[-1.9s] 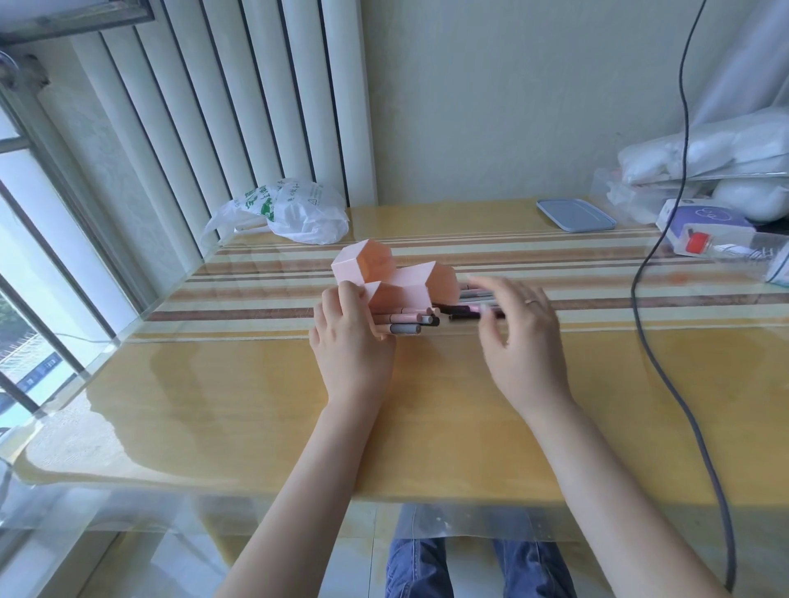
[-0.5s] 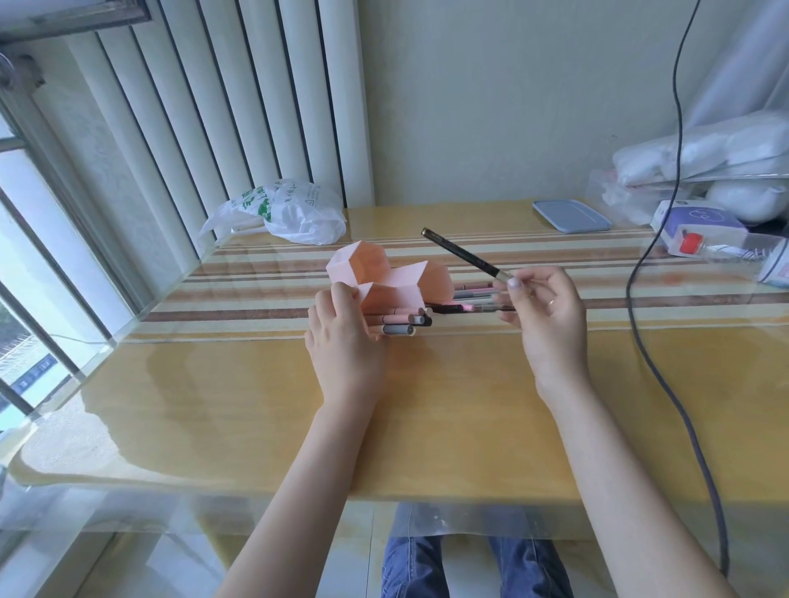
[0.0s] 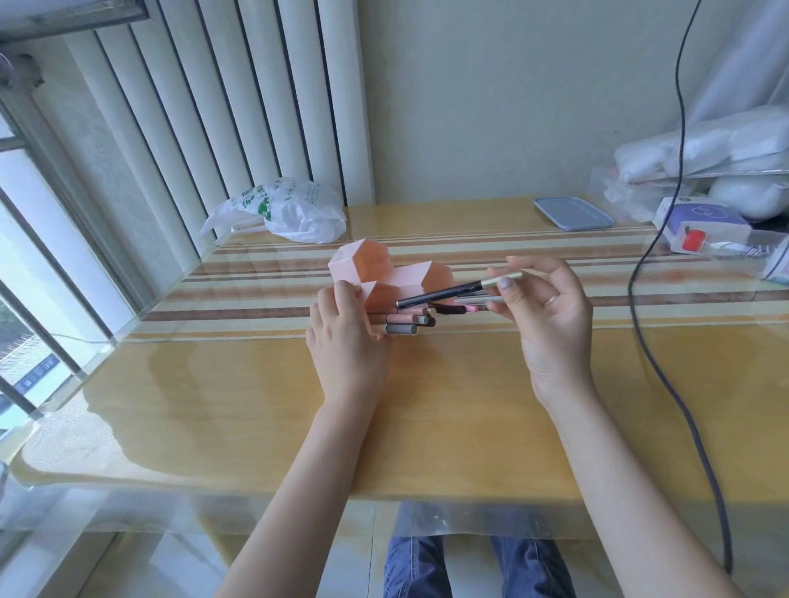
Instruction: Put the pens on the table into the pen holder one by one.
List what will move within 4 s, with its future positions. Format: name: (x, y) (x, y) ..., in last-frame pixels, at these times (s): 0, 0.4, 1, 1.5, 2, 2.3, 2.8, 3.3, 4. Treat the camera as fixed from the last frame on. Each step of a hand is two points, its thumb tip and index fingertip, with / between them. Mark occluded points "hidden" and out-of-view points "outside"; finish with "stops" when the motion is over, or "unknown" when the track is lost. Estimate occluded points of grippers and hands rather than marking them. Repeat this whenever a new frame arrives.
pink hexagonal pen holder: (383, 282) (388, 284) (380, 283) (378, 282) (378, 282) (375, 280) (358, 278) stops
black pen with gold cap: (459, 290) (411, 306) (391, 309) (387, 309) (386, 308) (382, 306) (372, 304) stops
thin lavender pen: hidden hidden hidden (469, 306) (466, 309) (481, 283) (485, 265) (452, 280) (376, 301)
black pen: (451, 309) (447, 307) (441, 303) (440, 302) (440, 300) (437, 297) (425, 299) (429, 296) (422, 284)
pen with bright pink tip: (470, 308) (466, 304) (461, 297) (457, 295) (456, 293) (453, 290) (439, 290) (442, 289) (437, 283)
pink pen with silver end: (399, 318) (400, 320) (381, 323) (377, 322) (375, 321) (372, 318) (366, 312) (371, 311) (364, 309)
left hand: (375, 326)/(357, 299) (373, 330)/(360, 299) (372, 323)/(353, 301) (378, 322)/(352, 303) (373, 323)/(350, 302) (368, 324)/(348, 299) (344, 326)/(329, 295) (355, 323)/(332, 293) (364, 319)/(330, 297)
right hand: (499, 279)/(512, 266) (461, 307)/(463, 306) (522, 312)/(523, 265) (511, 313)/(508, 284) (513, 310)/(500, 308) (518, 280)/(509, 281) (541, 259)/(565, 259) (492, 268)/(506, 272) (513, 313)/(507, 284)

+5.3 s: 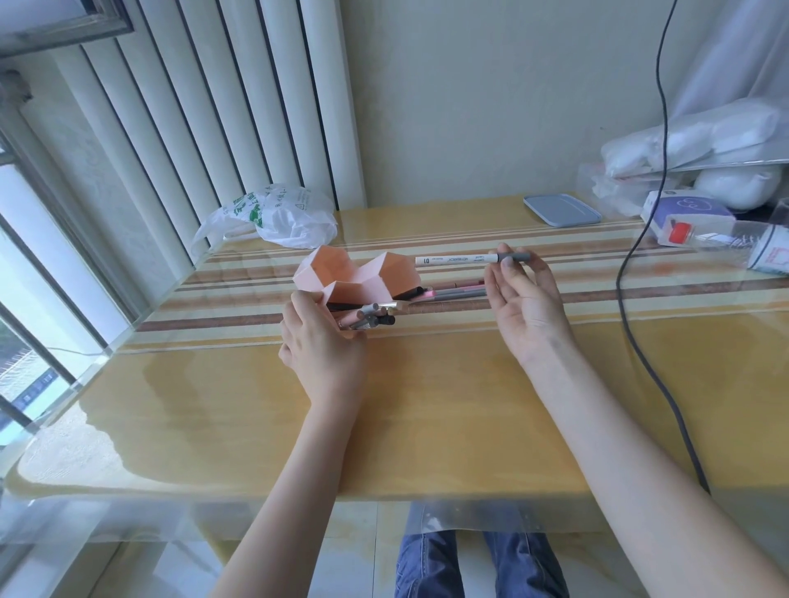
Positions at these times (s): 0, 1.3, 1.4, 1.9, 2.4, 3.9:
white pen with gray cap: (473, 259) (411, 294) (411, 290) stops
thin dark pen with silver end: hidden hidden hidden (456, 300) (451, 307) (434, 275)
right hand: (496, 262)/(516, 255) (447, 306)/(425, 292) (450, 300)/(426, 280) (493, 310)/(491, 286) (505, 300)/(498, 294) (463, 256)/(476, 260)

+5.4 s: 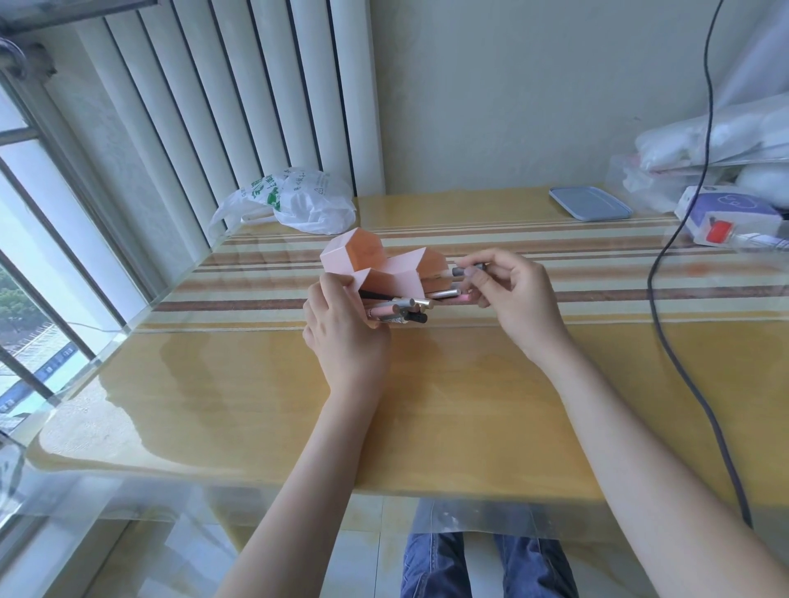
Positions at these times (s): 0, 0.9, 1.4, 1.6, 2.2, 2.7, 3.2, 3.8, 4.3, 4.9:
white pen with gray cap: (456, 271) (473, 250) (418, 277) (404, 292) (384, 294) stops
long silver-gray pencil: (482, 285) (482, 285) hidden hidden hidden hidden hidden (478, 288) (478, 278) (451, 265)
black pen: hidden hidden hidden hidden hidden (448, 267) (443, 280) (438, 283) (436, 281) (444, 287)
pen with bright pink tip: (462, 297) (462, 294) (463, 297) (461, 297) (456, 296) (476, 266) (465, 282) (453, 284) hidden hidden
right hand: (468, 268)/(459, 267) (527, 226)/(532, 225) (469, 259)/(490, 263) (433, 291)/(445, 291) (440, 304)/(432, 283) (463, 267)/(457, 264) (493, 244)/(451, 270) (515, 297)/(505, 272) (511, 277)/(511, 282) (521, 225)/(524, 228)

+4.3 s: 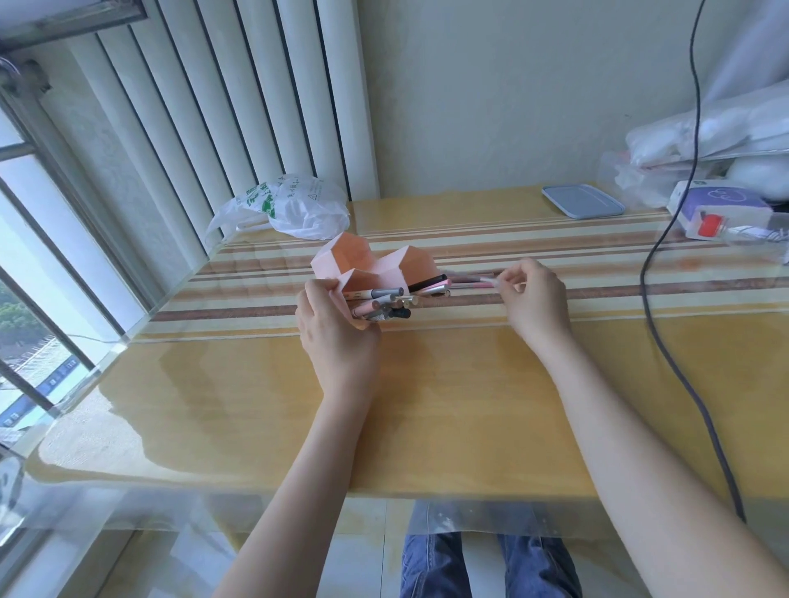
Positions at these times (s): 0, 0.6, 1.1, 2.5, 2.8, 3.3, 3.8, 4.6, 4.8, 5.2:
long silver-gray pencil: (471, 279) (440, 267) (391, 286) (397, 290) stops
gray pen with pink ends: (471, 286) (471, 286) hidden (465, 244) (460, 237) (479, 254) (443, 280) stops
rose-brown pen: (470, 279) (470, 279) (470, 279) (470, 279) (470, 279) (470, 279) (470, 279) (469, 283) (468, 271) (494, 241)
right hand: (503, 277)/(503, 282) (508, 225)/(511, 229) (435, 271)/(427, 255) (515, 233)/(514, 237) (522, 226)/(512, 213) (519, 233)/(532, 230) (506, 251)/(495, 234) (495, 282)/(485, 274) (497, 257)/(494, 249) (544, 226)/(539, 233)

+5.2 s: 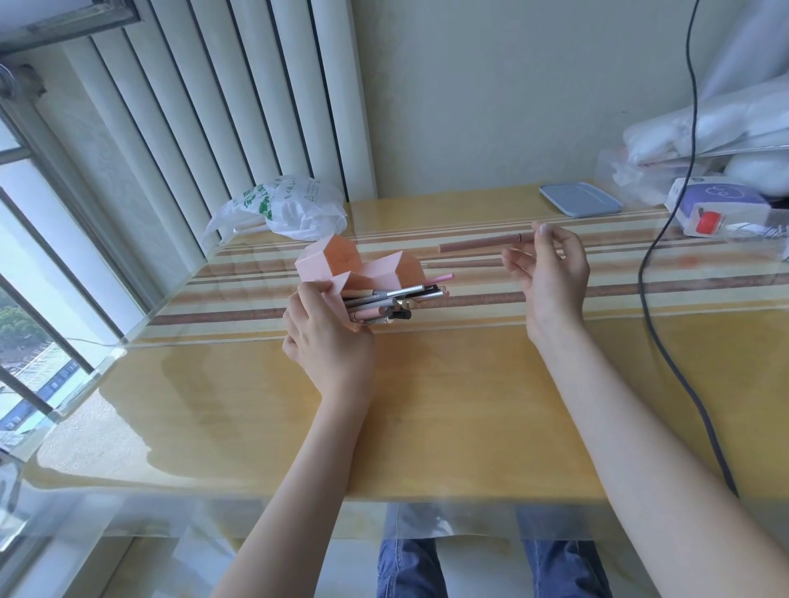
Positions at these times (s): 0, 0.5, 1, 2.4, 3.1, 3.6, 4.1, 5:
long silver-gray pencil: (392, 293) (392, 294) (394, 296) (409, 295) (415, 290) (412, 290) (408, 285) (398, 265)
gray pen with pink ends: (439, 279) (439, 279) (439, 278) (449, 291) (451, 288) (450, 288) (447, 282) (444, 262)
rose-brown pen: (489, 242) (455, 258) (431, 267) (384, 298) (390, 292) (387, 293) (382, 289) hidden
thin tan pencil: hidden hidden hidden hidden (452, 274) (453, 278) (429, 245) (384, 267)
pink pen with silver end: (367, 313) (368, 312) (368, 313) (379, 314) (386, 309) (384, 308) (379, 306) hidden
left hand: (350, 332)/(328, 289) (352, 331)/(328, 288) (350, 331)/(328, 288) (351, 330)/(335, 287) (359, 325)/(341, 283) (358, 325)/(338, 284) (358, 323)/(334, 283) (377, 308)/(337, 281)
right hand: (540, 226)/(535, 233) (501, 224)/(499, 244) (474, 243)/(491, 239) (471, 248)/(451, 232) (474, 275)/(478, 249) (488, 278)/(475, 274) (457, 224)/(477, 213) (436, 219)/(420, 211)

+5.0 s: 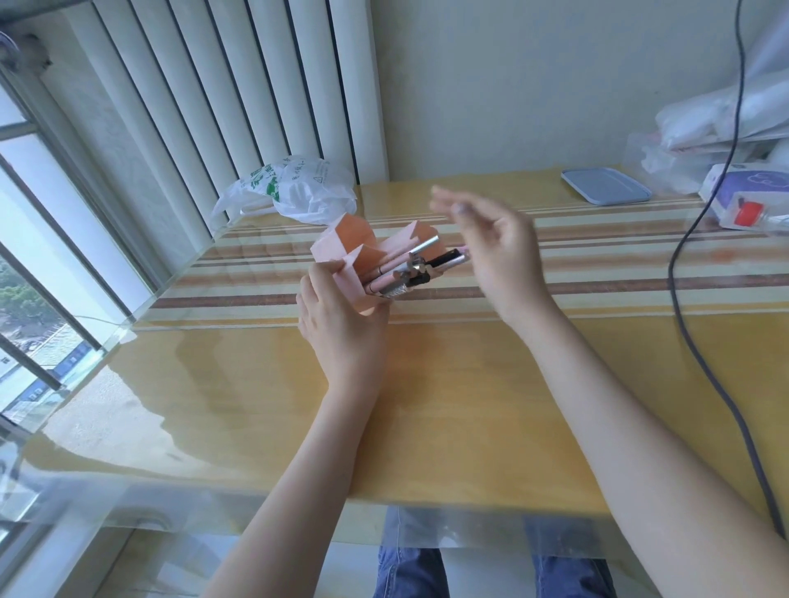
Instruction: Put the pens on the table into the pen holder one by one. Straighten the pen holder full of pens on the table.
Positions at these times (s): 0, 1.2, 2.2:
pink hexagonal pen holder: (369, 259) (406, 268) (457, 252)
long silver-gray pencil: (409, 253) (507, 194) hidden
gray pen with pink ends: (460, 250) (468, 240) (451, 190)
thin tan pencil: (394, 254) (415, 235) (436, 194)
left hand: (386, 298)/(344, 268) (403, 293)/(364, 265) (435, 258)/(421, 259)
right hand: (453, 204)/(435, 195) (596, 152)/(576, 144) (514, 204)/(470, 216)

